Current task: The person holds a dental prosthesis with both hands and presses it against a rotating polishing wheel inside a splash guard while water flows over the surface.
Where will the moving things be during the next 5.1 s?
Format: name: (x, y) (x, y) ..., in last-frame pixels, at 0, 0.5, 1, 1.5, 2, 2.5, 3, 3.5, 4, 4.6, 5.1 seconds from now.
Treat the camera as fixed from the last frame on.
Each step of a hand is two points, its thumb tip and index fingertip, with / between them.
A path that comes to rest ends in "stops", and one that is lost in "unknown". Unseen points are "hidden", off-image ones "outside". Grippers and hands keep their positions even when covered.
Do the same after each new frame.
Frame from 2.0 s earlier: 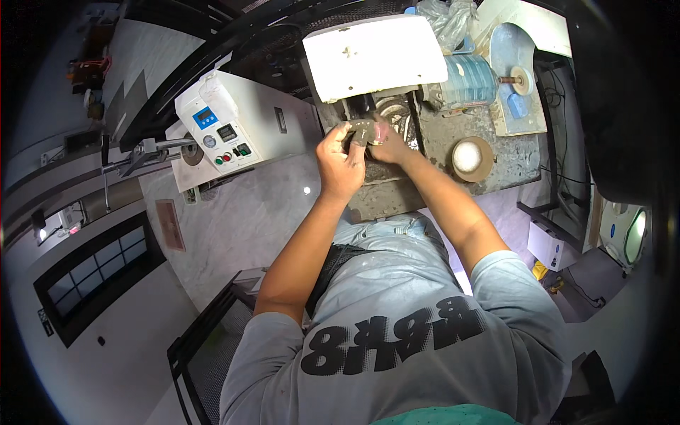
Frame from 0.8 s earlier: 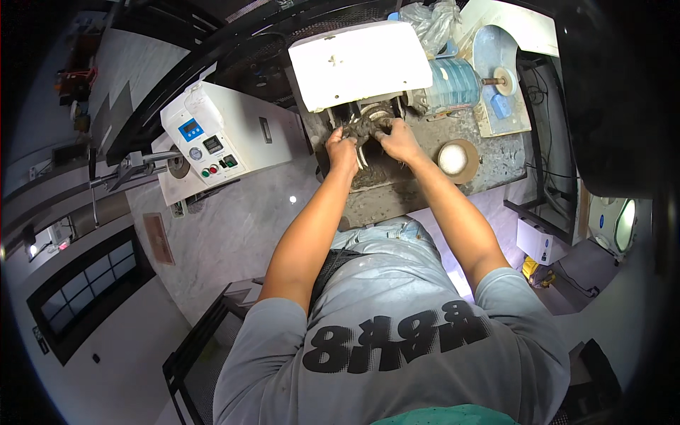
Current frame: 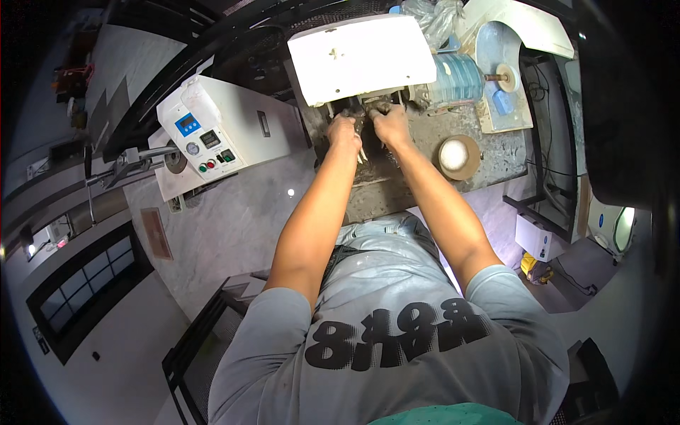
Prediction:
pink dental prosthesis coated in grey slurry: (356, 116) (358, 115) (349, 112) (350, 115) (339, 128) (342, 130) (345, 115) (344, 111) (345, 116) (351, 123) (354, 113)
left hand: (352, 120)/(349, 112) (353, 120)/(349, 111) (339, 108)/(342, 104) (346, 115)/(346, 110) (340, 133)/(341, 120) (339, 132)/(341, 127) (345, 117)/(344, 107) (338, 109)/(340, 109) (335, 119)/(338, 116) (344, 128)/(343, 119) (348, 117)/(346, 108)
right hand: (375, 113)/(376, 109) (377, 115)/(378, 111) (363, 114)/(366, 116) (361, 119)/(363, 120) (361, 151)/(357, 130) (376, 147)/(367, 146) (364, 117)/(361, 114) (360, 119)/(359, 117) (373, 131)/(377, 110) (370, 147)/(366, 137) (369, 117)/(370, 112)

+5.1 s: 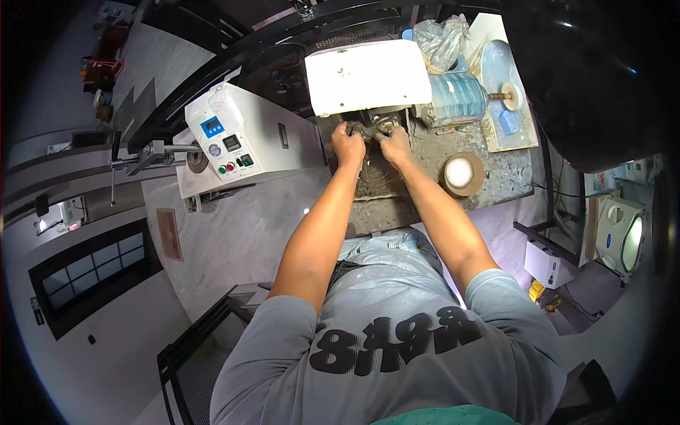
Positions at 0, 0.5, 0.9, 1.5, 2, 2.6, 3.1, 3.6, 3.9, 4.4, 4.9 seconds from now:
pink dental prosthesis coated in grey slurry: (360, 130) (358, 127) (348, 162) (356, 167) (352, 168) (354, 159) (351, 146) (356, 124) (358, 126) (357, 130) (349, 140)
left hand: (355, 133)/(353, 125) (350, 126)/(352, 123) (344, 167)/(342, 158) (353, 173)/(351, 166) (348, 173)/(346, 165) (351, 160)/(346, 154) (348, 148)/(350, 139) (351, 127)/(353, 124) (352, 130)/(352, 122) (352, 133)/(353, 125) (345, 143)/(347, 136)
right hand: (374, 133)/(376, 129) (373, 132)/(373, 129) (361, 142)/(369, 119) (360, 149)/(363, 130) (381, 178)/(365, 166) (378, 186)/(372, 169) (373, 156)/(371, 135) (373, 132)/(376, 130) (375, 134)/(377, 132) (373, 133)/(375, 132) (365, 185)/(367, 162)

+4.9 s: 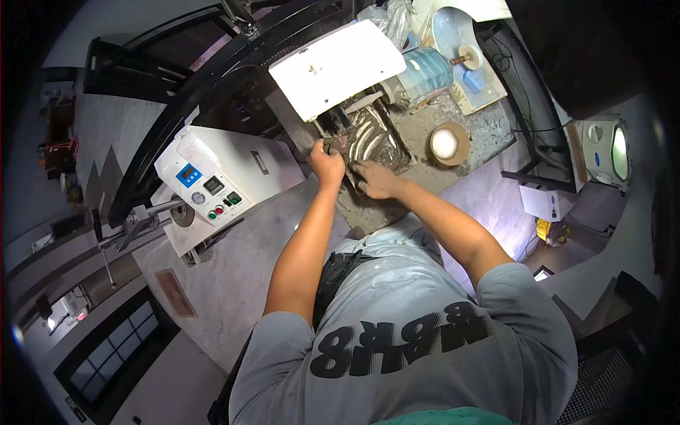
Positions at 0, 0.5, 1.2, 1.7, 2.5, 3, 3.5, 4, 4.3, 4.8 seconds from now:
pink dental prosthesis coated in grey slurry: (334, 145) (344, 149) (344, 126) (341, 139) (339, 138) (341, 137) (337, 137) (331, 133) stops
left hand: (331, 149)/(330, 142) (338, 153)/(339, 144) (336, 133)/(336, 127) (336, 145)/(336, 139) (336, 143)/(337, 136) (338, 140)/(339, 134) (336, 141)/(334, 132) (329, 135)/(329, 127) (331, 141)/(334, 135) (329, 137)/(330, 130)
right hand: (361, 184)/(356, 161) (369, 149)/(361, 139) (357, 127)/(358, 124) (364, 148)/(372, 123) (358, 141)/(356, 133) (358, 136)/(355, 129) (355, 136)/(352, 131) (347, 133)/(345, 130) stops

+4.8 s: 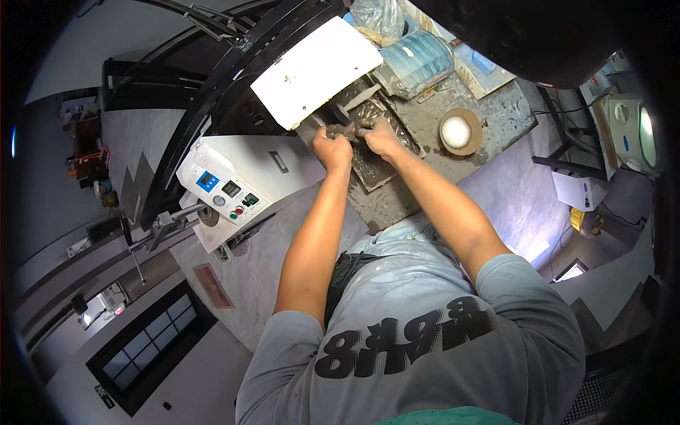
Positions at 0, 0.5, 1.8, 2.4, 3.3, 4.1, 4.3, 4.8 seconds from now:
left hand: (339, 133)/(339, 126) (338, 131)/(337, 123) (338, 125)/(339, 117) (339, 142)/(341, 133) (342, 130)/(341, 123) (338, 142)/(339, 133) (339, 144)/(340, 136) (350, 141)/(349, 128)
right hand: (360, 130)/(356, 127) (359, 128)/(356, 125) (359, 123)/(357, 121) (375, 158)/(376, 135) (362, 127)/(363, 124) (365, 150)/(359, 127) (371, 171)/(366, 159) (372, 138)/(369, 129)

